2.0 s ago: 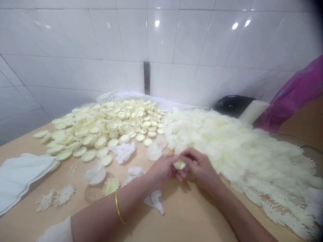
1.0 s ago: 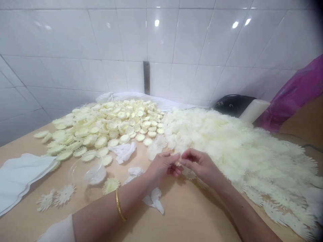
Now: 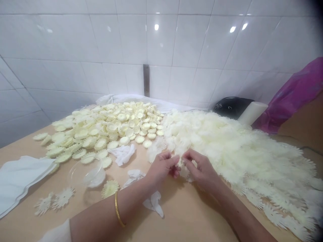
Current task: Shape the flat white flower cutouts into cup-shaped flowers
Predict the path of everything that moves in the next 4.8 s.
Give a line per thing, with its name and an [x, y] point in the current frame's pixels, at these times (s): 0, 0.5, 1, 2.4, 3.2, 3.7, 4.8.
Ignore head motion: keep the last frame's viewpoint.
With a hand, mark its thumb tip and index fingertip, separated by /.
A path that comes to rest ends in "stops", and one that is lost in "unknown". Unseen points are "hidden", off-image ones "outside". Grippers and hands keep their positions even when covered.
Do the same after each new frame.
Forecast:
small stack of cream flower cutouts: [180, 162] [183, 163] [181, 157] [187, 164] [180, 182] [191, 170] [191, 174]
left hand: [180, 157]/[176, 162] [183, 157]/[177, 163] [181, 157]/[175, 161] [185, 160]/[182, 175] [179, 174]/[171, 190] [192, 164]/[185, 166] [193, 165]/[187, 176]
right hand: [185, 159]/[185, 166] [185, 158]/[190, 164] [190, 150]/[190, 159] [189, 147]/[194, 159] [201, 154]/[203, 167] [201, 163]/[209, 175] [194, 167]/[194, 174]

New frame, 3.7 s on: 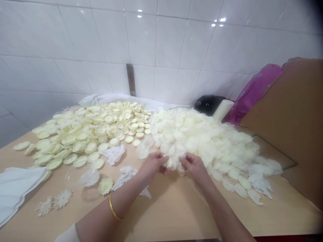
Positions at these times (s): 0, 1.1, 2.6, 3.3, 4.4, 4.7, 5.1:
small stack of cream flower cutouts: [171, 163] [171, 165] [162, 166] [168, 161] [162, 156] stops
left hand: [172, 158]/[167, 160] [173, 159]/[169, 167] [166, 165]/[166, 167] [170, 158]/[170, 167] [164, 154]/[165, 159] [166, 157]/[165, 163] [167, 159]/[166, 162]
right hand: [179, 156]/[185, 165] [173, 160]/[173, 165] [195, 144]/[195, 149] [180, 154]/[179, 156] [166, 152]/[164, 155] [168, 153]/[164, 153] [168, 154]/[165, 158]

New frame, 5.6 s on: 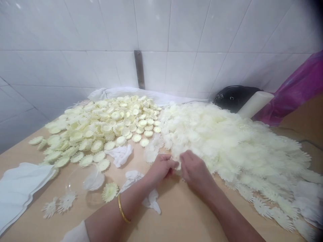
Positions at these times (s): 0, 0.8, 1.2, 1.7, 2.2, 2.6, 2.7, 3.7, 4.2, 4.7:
left hand: [179, 167]/[170, 169] [180, 171]/[176, 175] [182, 168]/[176, 175] [178, 162]/[177, 164] [175, 156]/[173, 165] [175, 156]/[176, 168] [174, 155]/[177, 169] [181, 163]/[178, 170] [181, 161]/[178, 168] [181, 163]/[180, 172]
right hand: [188, 159]/[185, 164] [186, 166]/[181, 171] [190, 162]/[186, 167] [192, 152]/[195, 161] [178, 162]/[177, 167] [177, 165]/[179, 169] [177, 167]/[180, 170] [183, 159]/[185, 168] [191, 151]/[193, 159] [188, 155]/[186, 162]

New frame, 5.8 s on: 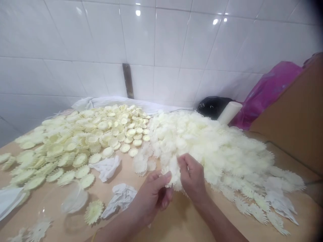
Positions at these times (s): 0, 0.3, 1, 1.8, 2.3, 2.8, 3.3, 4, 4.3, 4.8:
small stack of cream flower cutouts: [174, 179] [133, 192] [170, 170] [164, 165] [164, 165] [166, 170] [169, 169] [172, 170] [169, 166] [166, 168]
left hand: [171, 174]/[167, 187] [143, 194]/[136, 217] [169, 162]/[167, 173] [164, 162]/[165, 170] [165, 162]/[165, 169] [165, 161]/[170, 172] [168, 166]/[169, 174] [171, 170]/[168, 174] [166, 166]/[164, 171] [164, 164]/[167, 171]
right hand: [180, 157]/[182, 169] [211, 144]/[211, 156] [173, 163]/[175, 163] [169, 165]/[167, 165] [170, 166]/[167, 165] [168, 167]/[173, 171] [172, 163]/[175, 172] [175, 160]/[179, 170] [174, 164]/[172, 169] [171, 169]/[168, 177]

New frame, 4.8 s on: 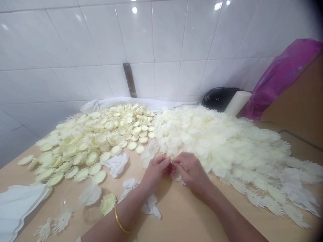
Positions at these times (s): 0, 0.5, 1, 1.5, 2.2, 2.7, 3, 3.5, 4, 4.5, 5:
small stack of cream flower cutouts: [172, 163] [173, 161] [174, 161] [169, 160] [173, 167] [170, 194] [172, 170] [168, 165] [173, 165] [169, 165] [174, 167]
left hand: [170, 158]/[173, 166] [174, 161]/[173, 168] [172, 162]/[168, 166] [171, 163]/[167, 166] [176, 160]/[176, 167] [179, 177]/[175, 189] [176, 166]/[179, 167] [170, 159]/[171, 167] [175, 164]/[174, 169] [170, 160]/[167, 169] [175, 166]/[172, 172]
right hand: [177, 163]/[175, 171] [177, 163]/[175, 169] [186, 155]/[184, 159] [175, 160]/[178, 160] [178, 158]/[179, 166] [200, 141]/[202, 150] [194, 144]/[193, 149] [193, 148]/[189, 146] [178, 160]/[175, 160] [174, 163]/[172, 165] [177, 161]/[181, 169]

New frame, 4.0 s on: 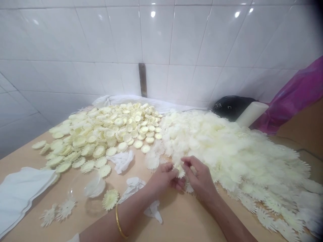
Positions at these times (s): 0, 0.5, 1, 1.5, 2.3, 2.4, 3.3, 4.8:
small stack of cream flower cutouts: [179, 169] [176, 169] [181, 171] [177, 165] [185, 171] [185, 171] [187, 205] [197, 206]
left hand: [182, 168]/[180, 173] [177, 164]/[172, 172] [183, 171]/[178, 176] [178, 168]/[175, 172] [185, 165]/[177, 175] [186, 168]/[176, 181] [189, 196]/[189, 209] [199, 202]/[200, 216]
right hand: [185, 165]/[182, 165] [182, 168]/[179, 169] [185, 166]/[188, 174] [191, 160]/[191, 164] [188, 157]/[191, 168] [193, 154]/[195, 165] [220, 196]/[211, 190] [207, 209]/[197, 199]

